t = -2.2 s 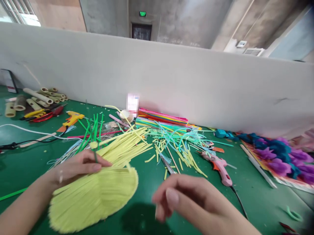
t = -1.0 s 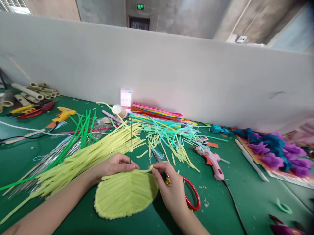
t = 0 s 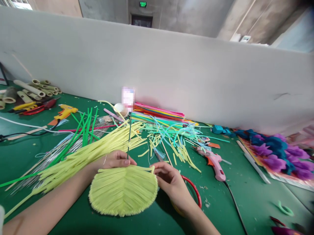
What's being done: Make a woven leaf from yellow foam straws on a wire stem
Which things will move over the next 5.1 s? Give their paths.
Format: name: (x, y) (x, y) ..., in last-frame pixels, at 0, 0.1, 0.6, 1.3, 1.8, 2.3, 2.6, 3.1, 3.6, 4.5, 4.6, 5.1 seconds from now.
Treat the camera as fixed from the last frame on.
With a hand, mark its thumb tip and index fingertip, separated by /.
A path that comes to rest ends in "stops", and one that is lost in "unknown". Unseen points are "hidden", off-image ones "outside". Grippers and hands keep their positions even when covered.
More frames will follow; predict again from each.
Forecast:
yellow woven leaf on wire stem: (125, 189) (124, 188) (124, 190) (119, 199) (116, 207) (122, 200) (122, 200) (125, 195) (129, 193) (140, 165) (140, 165) (138, 175)
left hand: (133, 161)/(135, 165) (133, 161)/(134, 164) (133, 162)/(133, 164) (128, 167)/(131, 169) (124, 176)/(130, 179) (132, 170)/(134, 173) (131, 169)/(133, 172) (134, 165)/(135, 170) (136, 162)/(140, 169) (131, 156)/(136, 151) (134, 158)/(139, 153) (135, 158)/(135, 159)
right hand: (152, 175)/(150, 170) (153, 174)/(151, 172) (160, 175)/(152, 172) (149, 180)/(142, 175) (140, 185)/(138, 183) (154, 179)/(155, 190) (156, 181)/(158, 191) (154, 179)/(158, 187) (150, 181)/(147, 183) (158, 170)/(154, 166) (157, 170)/(153, 167) (154, 169)/(150, 170)

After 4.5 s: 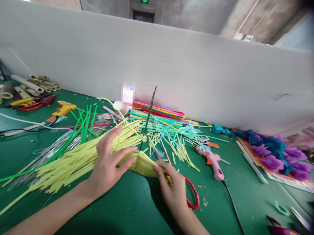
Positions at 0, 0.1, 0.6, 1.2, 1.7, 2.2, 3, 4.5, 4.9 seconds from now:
yellow woven leaf on wire stem: (138, 163) (139, 163) (136, 173) (136, 174) (135, 180) (136, 179) (137, 180) (135, 200) (134, 215)
left hand: (130, 154)/(135, 149) (132, 156)/(138, 151) (134, 157)/(133, 157) (136, 161)/(133, 158) (135, 166)/(135, 161) (131, 161)/(133, 160) (118, 146)/(121, 150) (137, 177)/(141, 176) (143, 189)/(142, 185)
right hand: (157, 168)/(152, 165) (156, 168)/(151, 165) (152, 168)/(149, 168) (153, 168)/(151, 166) (155, 171)/(152, 169) (160, 164)/(157, 163) (158, 165)/(152, 161) (150, 175)/(149, 163) (151, 173)/(149, 171)

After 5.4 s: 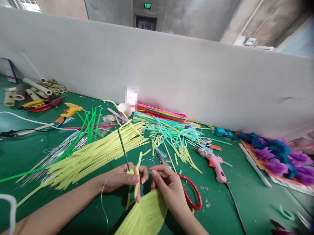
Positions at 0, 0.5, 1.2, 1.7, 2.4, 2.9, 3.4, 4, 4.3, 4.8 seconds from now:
yellow woven leaf on wire stem: (143, 214) (139, 212) (140, 204) (139, 202) (133, 205) (130, 208) (129, 207) (130, 207) (125, 207) (127, 199)
left hand: (139, 183)/(141, 194) (148, 182)/(142, 188) (142, 181)/(147, 178) (144, 184)/(148, 176) (141, 172)/(140, 172) (145, 174)/(144, 176) (141, 159)/(140, 173) (141, 161)/(139, 173) (136, 165)/(137, 169) (138, 165)/(138, 162)
right hand: (152, 170)/(150, 172) (154, 169)/(152, 171) (161, 166)/(159, 166) (161, 167)/(157, 164) (155, 171)/(152, 169) (154, 174)/(151, 170) (155, 179)/(148, 175) (159, 175)/(158, 175) (157, 176)/(154, 178) (153, 176)/(153, 171)

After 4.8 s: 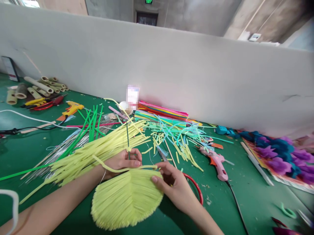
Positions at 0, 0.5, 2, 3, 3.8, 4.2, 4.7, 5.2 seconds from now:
yellow woven leaf on wire stem: (129, 196) (142, 163) (140, 156) (146, 171) (144, 177) (144, 179) (142, 179) (145, 180)
left hand: (140, 163)/(139, 160) (142, 189)/(151, 158) (139, 154)/(144, 151) (165, 154)/(165, 155) (168, 170)/(168, 159) (167, 173)/(167, 154) (169, 172)/(167, 170) (170, 163)/(166, 164)
right hand: (154, 174)/(154, 169) (169, 163)/(168, 160) (164, 167)/(162, 170) (167, 163)/(166, 163) (162, 166)/(167, 170) (167, 162)/(166, 165) (169, 160)/(171, 166) (173, 162)/(167, 151)

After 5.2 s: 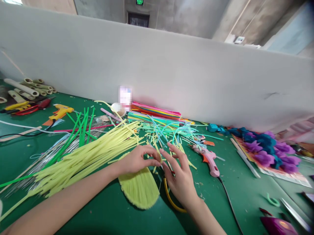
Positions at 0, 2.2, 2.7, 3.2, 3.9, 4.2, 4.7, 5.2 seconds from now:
yellow woven leaf on wire stem: (138, 183) (128, 169) (127, 176) (127, 177) (127, 179) (126, 183) (130, 183) (132, 181)
left hand: (163, 164)/(159, 165) (140, 177)/(145, 174) (135, 202)/(147, 174) unknown

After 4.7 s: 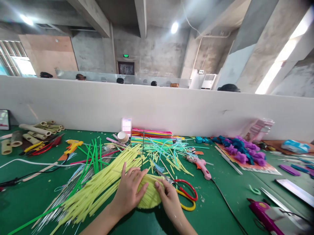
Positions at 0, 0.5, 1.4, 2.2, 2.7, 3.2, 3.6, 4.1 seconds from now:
yellow woven leaf on wire stem: (145, 191) (146, 190) (147, 187) stops
left hand: (145, 184)/(149, 172) (154, 208)/(151, 172) (152, 200)/(148, 170) (151, 198)/(153, 174) (150, 196)/(150, 171) (150, 194)/(152, 171) (148, 198)/(151, 172) (150, 200)/(152, 172)
right hand: (156, 182)/(150, 183) (160, 180)/(154, 181) (171, 182)/(167, 175) (166, 179)/(166, 182) (168, 179)/(164, 182) (166, 178)/(163, 180) stops

